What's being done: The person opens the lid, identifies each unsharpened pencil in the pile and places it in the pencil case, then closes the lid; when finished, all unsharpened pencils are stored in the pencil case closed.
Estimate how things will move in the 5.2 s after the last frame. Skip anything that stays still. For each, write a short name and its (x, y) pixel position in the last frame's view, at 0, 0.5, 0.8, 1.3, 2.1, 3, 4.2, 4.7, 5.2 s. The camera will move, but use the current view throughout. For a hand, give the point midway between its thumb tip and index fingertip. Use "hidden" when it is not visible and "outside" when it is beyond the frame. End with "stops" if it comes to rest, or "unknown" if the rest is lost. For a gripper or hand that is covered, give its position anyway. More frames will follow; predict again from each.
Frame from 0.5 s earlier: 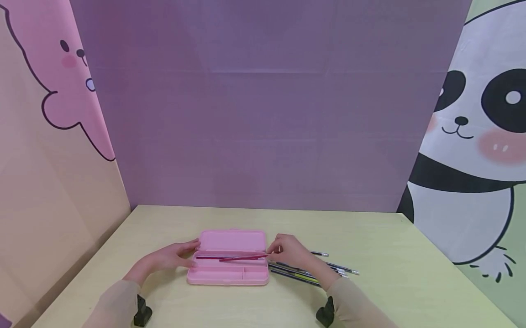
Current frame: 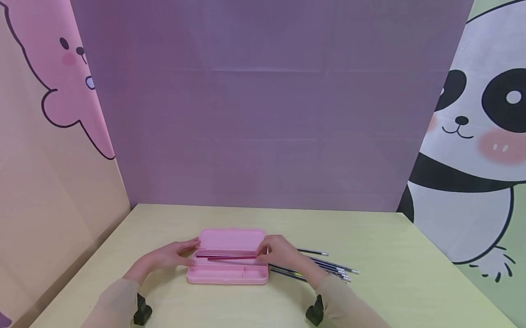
right hand: (266, 254) (261, 254) (259, 254) (258, 256) (262, 249) (276, 246) (307, 249) (318, 251) (326, 256)

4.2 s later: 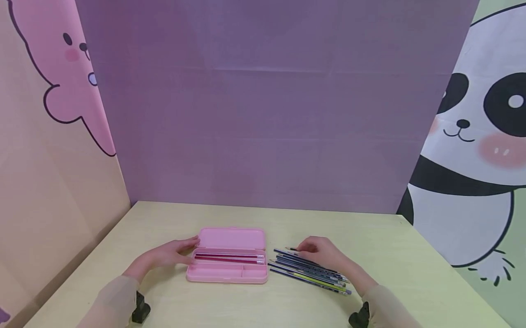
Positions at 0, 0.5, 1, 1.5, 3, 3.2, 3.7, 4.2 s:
right hand: (307, 249) (317, 251) (325, 256) (329, 259) (331, 260) (330, 259) (328, 253) (326, 253)

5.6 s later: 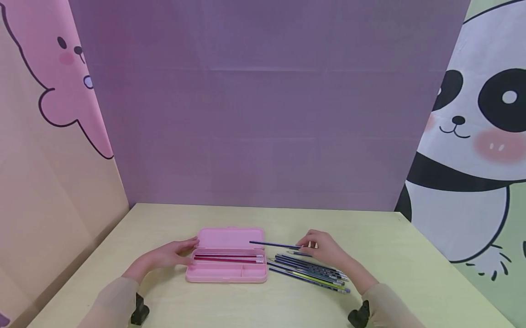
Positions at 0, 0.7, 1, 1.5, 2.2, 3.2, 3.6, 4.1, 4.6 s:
dark blue unsharpened pencil: (281, 246) (264, 247) (257, 250) (245, 252) (235, 257) (229, 260) stops
right hand: (307, 246) (291, 247) (285, 248) (274, 250) (263, 254) (258, 257) (258, 257) (257, 256) (257, 252)

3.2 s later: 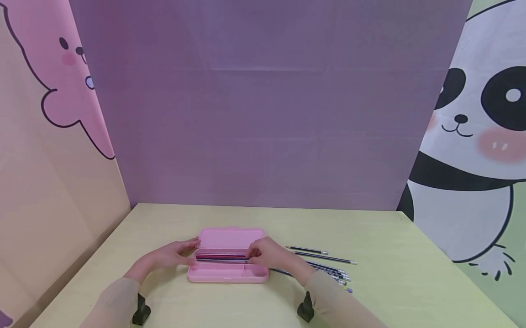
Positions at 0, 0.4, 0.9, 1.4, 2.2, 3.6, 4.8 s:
right hand: (259, 256) (259, 257) (258, 256) (258, 252) (269, 248) (303, 248) (326, 261)

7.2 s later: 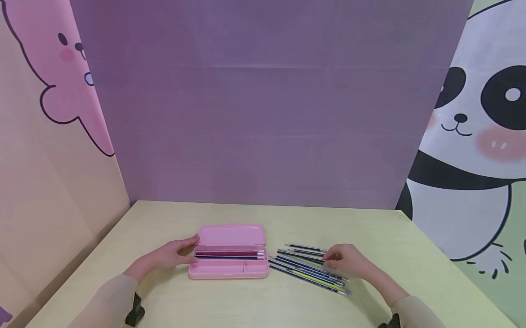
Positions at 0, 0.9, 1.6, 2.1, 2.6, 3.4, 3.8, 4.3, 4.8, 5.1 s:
dark blue unsharpened pencil: (310, 257) (298, 251) (279, 245) (264, 244) (249, 245) (235, 251) (230, 253) (228, 255) (229, 261) (230, 261)
right hand: (331, 259) (323, 252) (305, 246) (290, 245) (276, 245) (262, 249) (257, 251) (253, 253) (254, 258) (255, 259)

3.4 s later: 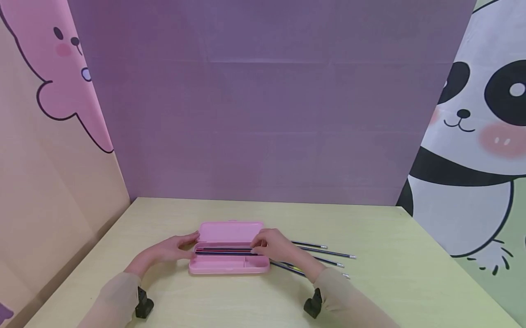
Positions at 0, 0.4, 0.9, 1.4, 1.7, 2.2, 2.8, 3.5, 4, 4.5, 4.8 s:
dark blue unsharpened pencil: (235, 249) (230, 251) (228, 253) (229, 258) stops
right hand: (262, 247) (257, 248) (253, 250) (254, 256) (256, 256) (258, 255) (258, 251) (272, 249) (284, 247) (296, 249) (301, 251)

